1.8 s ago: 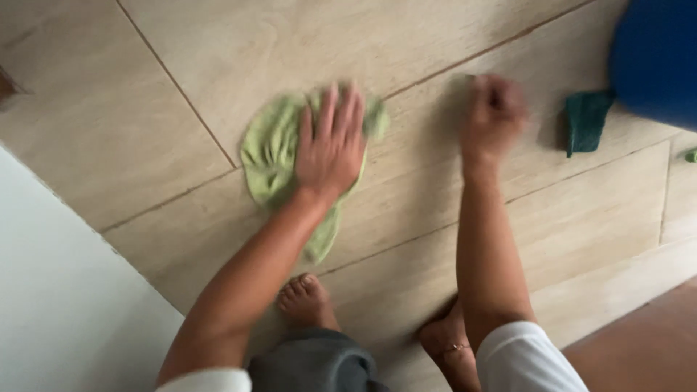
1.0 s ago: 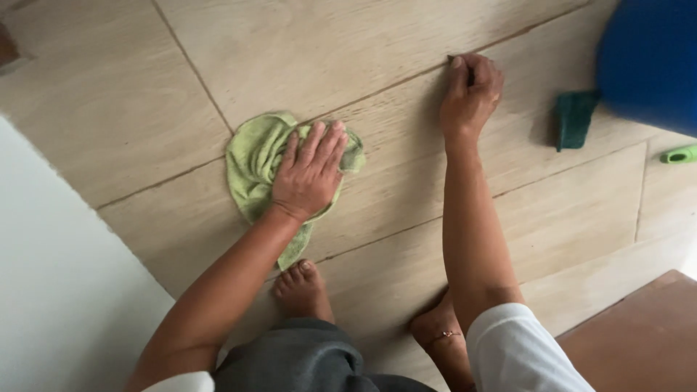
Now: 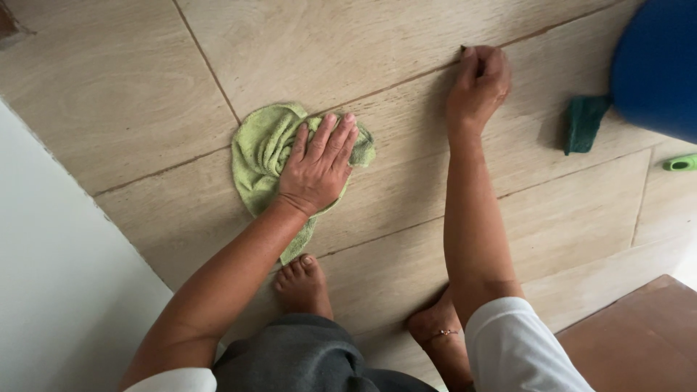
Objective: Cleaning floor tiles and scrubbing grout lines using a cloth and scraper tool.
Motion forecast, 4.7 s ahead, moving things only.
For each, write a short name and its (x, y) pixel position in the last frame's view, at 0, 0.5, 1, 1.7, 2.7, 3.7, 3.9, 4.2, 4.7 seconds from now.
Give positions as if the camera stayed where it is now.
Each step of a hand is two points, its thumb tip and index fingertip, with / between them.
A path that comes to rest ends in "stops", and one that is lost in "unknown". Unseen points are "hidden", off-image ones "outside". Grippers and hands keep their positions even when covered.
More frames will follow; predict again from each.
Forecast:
light green cloth: (279, 166) (278, 166) (276, 167) (275, 167) (274, 168) (271, 167) (270, 165) (273, 166) (435, 83)
small dark scraper blade: (464, 49) (453, 51) (433, 58) (431, 59) (431, 63) (419, 65) (419, 63) (438, 78) (559, 185)
left hand: (350, 161)/(354, 124) (349, 160)/(352, 125) (348, 161)/(351, 125) (348, 162)/(351, 126) (347, 161)/(350, 125) (343, 159)/(349, 125) (343, 160)/(349, 125) (349, 149)/(352, 113) (512, 114)/(541, 86)
right hand: (475, 49)/(474, 59) (465, 51)/(463, 60) (446, 57)/(446, 66) (444, 60)/(443, 69) (441, 60)/(442, 73) (424, 64)/(425, 76) (424, 64)/(426, 75) (451, 79)/(448, 89) (589, 171)/(577, 177)

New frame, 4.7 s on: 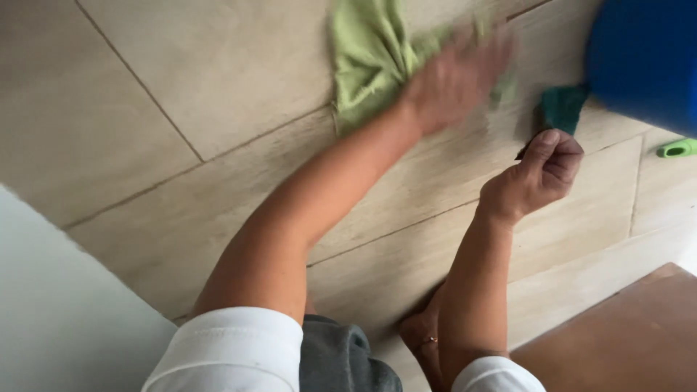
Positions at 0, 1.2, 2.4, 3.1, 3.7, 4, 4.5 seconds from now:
light green cloth: (392, 65) (193, 225) (137, 253) (135, 250) (137, 251) (140, 253) (145, 256)
small dark scraper blade: (523, 152) (390, 59) (377, 51) (377, 49) (368, 61) (370, 82) (362, 88)
left hand: (472, 87)/(496, 55) (245, 212)/(239, 186) (195, 231)/(180, 205) (197, 229)/(180, 203) (198, 229)/(182, 204) (202, 231)/(185, 206) (207, 231)/(189, 206)
right hand: (549, 135)/(540, 142) (400, 65)/(401, 64) (383, 52)/(383, 52) (382, 51)/(381, 50) (386, 59)/(384, 60) (379, 82)/(380, 79) (365, 91)/(363, 90)

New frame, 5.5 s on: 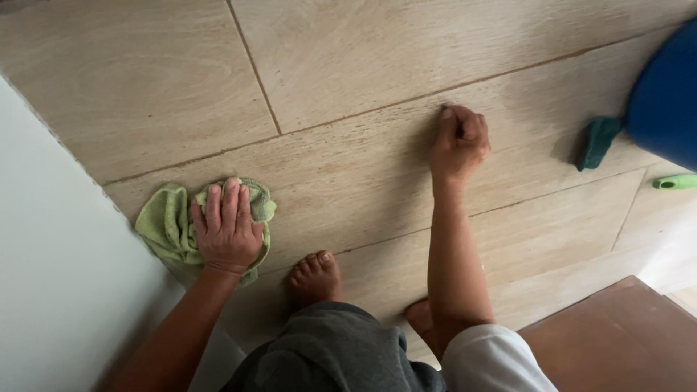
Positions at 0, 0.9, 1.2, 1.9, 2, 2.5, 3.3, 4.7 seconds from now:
light green cloth: (191, 230) (191, 230) (191, 229) (194, 230) (193, 230) (198, 231) (382, 146) (205, 241)
small dark scraper blade: (444, 107) (447, 109) (447, 106) (442, 105) (435, 106) (449, 107) (542, 152) (437, 110)
left hand: (257, 214)/(243, 186) (254, 213)/(243, 186) (256, 214)/(243, 187) (256, 214)/(244, 187) (256, 215)/(243, 187) (260, 215)/(246, 187) (463, 143)/(461, 110) (255, 218)/(237, 194)
right hand: (453, 110)/(452, 110) (450, 113)/(449, 115) (449, 112)/(447, 111) (451, 111)/(447, 112) (445, 110)/(443, 110) (451, 112)/(450, 112) (546, 156)/(540, 161) (442, 111)/(441, 114)

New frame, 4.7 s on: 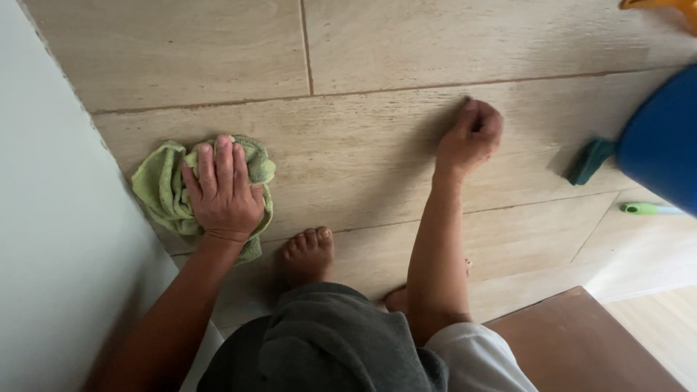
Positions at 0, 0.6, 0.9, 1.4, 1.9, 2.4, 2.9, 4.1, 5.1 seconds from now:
light green cloth: (187, 192) (184, 193) (183, 192) (184, 193) (183, 194) (183, 195) (184, 193) (185, 191) (465, 92)
small dark scraper blade: (468, 100) (471, 98) (465, 98) (465, 100) (463, 99) (466, 98) (467, 96) (493, 91) (507, 99)
left hand: (250, 175)/(234, 144) (249, 174)/(233, 142) (249, 173)/(235, 142) (249, 174)/(235, 143) (250, 174)/(234, 143) (249, 174)/(233, 142) (250, 175)/(234, 142) (249, 174)/(235, 142) (522, 122)/(556, 87)
right hand: (473, 103)/(471, 106) (476, 102)/(471, 109) (475, 104)/(471, 107) (473, 104)/(469, 111) (474, 105)/(470, 110) (471, 103)/(467, 109) (471, 101)/(468, 109) (495, 98)/(490, 104) (590, 167)/(580, 175)

